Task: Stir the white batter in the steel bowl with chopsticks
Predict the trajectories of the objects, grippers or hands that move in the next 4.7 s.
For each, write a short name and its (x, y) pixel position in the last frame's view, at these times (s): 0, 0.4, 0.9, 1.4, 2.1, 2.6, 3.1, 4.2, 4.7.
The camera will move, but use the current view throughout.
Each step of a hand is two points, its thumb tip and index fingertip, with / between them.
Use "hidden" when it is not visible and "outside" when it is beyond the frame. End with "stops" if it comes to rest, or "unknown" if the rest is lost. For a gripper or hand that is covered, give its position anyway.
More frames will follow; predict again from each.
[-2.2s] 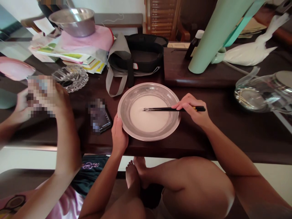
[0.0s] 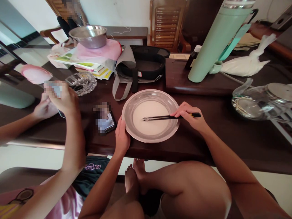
pair of black chopsticks: (172, 117) (173, 115) (178, 117) (172, 117) (173, 116) (178, 116) (173, 119) (173, 116) (180, 113)
right hand: (180, 112)/(176, 118) (180, 111)/(176, 118) (185, 108)/(180, 118) (180, 112)/(176, 119) (180, 112)/(176, 118) (185, 108)/(180, 117) (181, 112)/(177, 120) (180, 111)/(176, 117) (188, 105)/(181, 114)

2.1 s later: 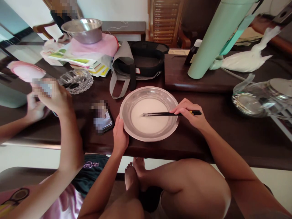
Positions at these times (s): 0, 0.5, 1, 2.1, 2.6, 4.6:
pair of black chopsticks: (172, 114) (177, 114) (172, 117) (172, 114) (180, 111) (178, 112)
right hand: (180, 109)/(175, 116) (185, 105)/(179, 115) (181, 110)/(176, 118) (180, 109)/(175, 116) (188, 102)/(181, 112) (184, 106)/(178, 114)

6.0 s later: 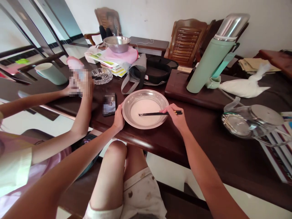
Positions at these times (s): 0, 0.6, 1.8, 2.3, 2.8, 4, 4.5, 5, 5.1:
pair of black chopsticks: (161, 114) (159, 110) (160, 106) (162, 104) (159, 105) (159, 105) (162, 103) (168, 103) (165, 107)
right hand: (166, 106)/(162, 114) (163, 106)/(159, 111) (175, 93)/(166, 105) (173, 92)/(174, 100) (172, 92)/(170, 100) (168, 95)/(167, 104) (172, 93)/(169, 103) (177, 93)/(173, 103) (175, 93)/(171, 105)

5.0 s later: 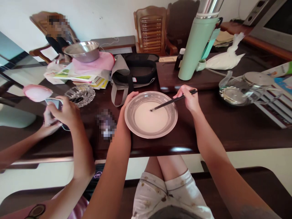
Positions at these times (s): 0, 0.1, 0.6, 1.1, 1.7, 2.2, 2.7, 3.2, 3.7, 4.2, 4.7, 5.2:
pair of black chopsticks: (174, 100) (173, 104) (166, 106) (166, 103) (174, 103) (169, 107) (165, 107) (166, 106) (166, 104) (168, 102) (170, 102) (173, 101)
right hand: (181, 86)/(178, 98) (180, 88)/(177, 100) (174, 92)/(173, 102) (174, 91)/(173, 101) (180, 87)/(176, 99) (176, 91)/(173, 102) (172, 94)/(170, 103) (172, 93)/(170, 103) (173, 93)/(170, 102) (175, 91)/(172, 100) (177, 89)/(174, 99) (178, 88)/(175, 99)

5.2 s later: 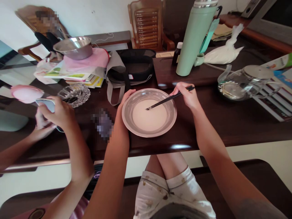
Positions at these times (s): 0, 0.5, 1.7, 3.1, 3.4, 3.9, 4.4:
pair of black chopsticks: (171, 98) (172, 98) (164, 103) (167, 104) (171, 100) stops
left hand: (25, 100)/(59, 108) (12, 103)/(63, 106) (34, 97)/(65, 103) (40, 103)/(59, 96) (38, 101)/(63, 101) (40, 105)/(59, 95) (40, 103)/(59, 95)
right hand: (176, 83)/(174, 95) (177, 83)/(175, 95) (170, 90)/(169, 99) (173, 88)/(171, 99) (178, 83)/(175, 96) stops

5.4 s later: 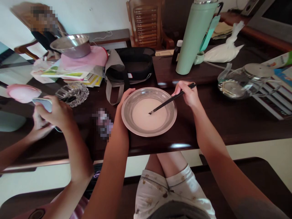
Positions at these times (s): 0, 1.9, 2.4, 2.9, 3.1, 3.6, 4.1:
pair of black chopsticks: (172, 99) (170, 96) (171, 97) (171, 98) (164, 101) (163, 101) (166, 99)
left hand: (39, 101)/(68, 103) (41, 108)/(45, 98) (39, 104)/(55, 95) (35, 109)/(52, 97) (42, 109)/(46, 97) (38, 109)/(58, 97) (40, 108)/(53, 98)
right hand: (179, 81)/(176, 94) (176, 81)/(173, 93) (177, 81)/(174, 93) (177, 81)/(174, 94) (170, 88)/(168, 97) (170, 87)/(168, 97) (172, 85)/(170, 96)

